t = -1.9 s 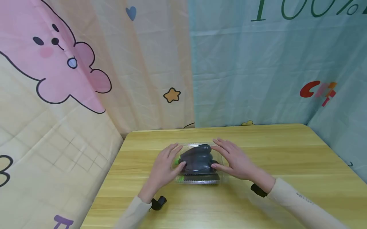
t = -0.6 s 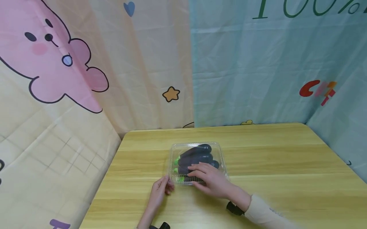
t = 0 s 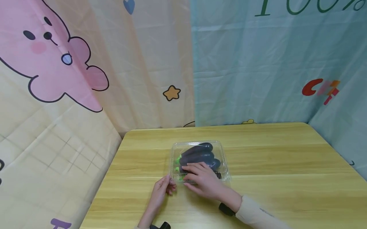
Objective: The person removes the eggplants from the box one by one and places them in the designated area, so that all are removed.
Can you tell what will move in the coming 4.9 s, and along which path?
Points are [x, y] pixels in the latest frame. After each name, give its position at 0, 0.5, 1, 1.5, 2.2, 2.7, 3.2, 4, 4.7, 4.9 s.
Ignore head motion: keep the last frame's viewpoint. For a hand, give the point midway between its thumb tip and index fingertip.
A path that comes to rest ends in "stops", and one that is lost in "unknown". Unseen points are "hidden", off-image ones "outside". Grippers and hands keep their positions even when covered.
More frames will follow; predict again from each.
right hand: [183, 184] [180, 184] [179, 183] [179, 182] [178, 180] [178, 178] [179, 180] [176, 184] stops

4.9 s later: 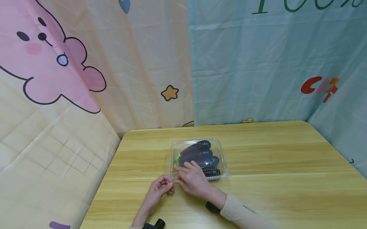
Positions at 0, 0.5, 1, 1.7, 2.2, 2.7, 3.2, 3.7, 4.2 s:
right hand: [175, 181] [175, 181] [175, 181] [176, 182] [181, 183] [190, 182] [202, 181] [209, 179] [208, 179]

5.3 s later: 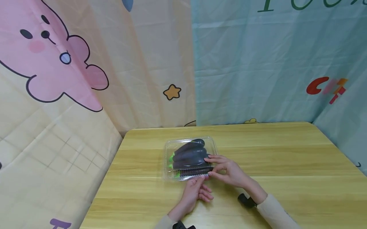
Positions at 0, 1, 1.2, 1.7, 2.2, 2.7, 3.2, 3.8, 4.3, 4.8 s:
right hand: [210, 178] [213, 179] [217, 180] [217, 178] [216, 176] stops

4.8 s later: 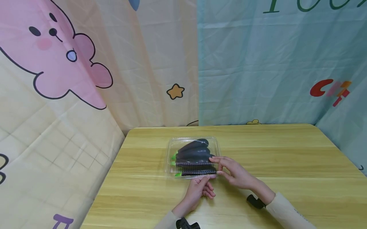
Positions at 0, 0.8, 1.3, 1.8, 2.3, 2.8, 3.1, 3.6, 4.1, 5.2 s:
left hand: [211, 180] [183, 178] [171, 173] [170, 168] stops
right hand: [219, 174] [219, 175] [219, 176] [215, 158] [213, 145] [217, 138] [216, 134] [214, 133] [214, 136] [214, 143]

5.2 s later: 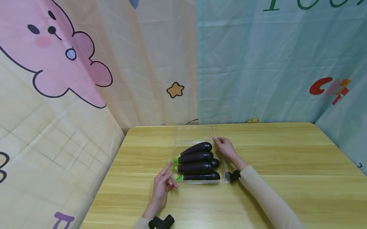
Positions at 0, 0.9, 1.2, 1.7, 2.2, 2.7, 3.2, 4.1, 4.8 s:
purple eggplant with green stem: [194, 168] [194, 168] [194, 168] [194, 168] [194, 169] [194, 169] [194, 169] [195, 148] [210, 138]
right hand: [213, 141] [221, 134] [216, 129] [193, 162] [195, 170] [196, 171] [197, 169] [199, 153] [211, 143]

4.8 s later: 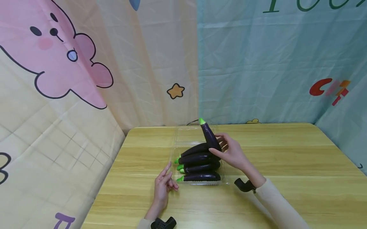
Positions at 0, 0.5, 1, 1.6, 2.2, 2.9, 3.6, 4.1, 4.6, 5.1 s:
purple eggplant with green stem: [211, 139] [223, 141] [233, 145] [234, 153] [234, 156] stops
right hand: [211, 144] [223, 140] [232, 144] [234, 151] [233, 153] [235, 153] [237, 155] [239, 156] [238, 151] [229, 148]

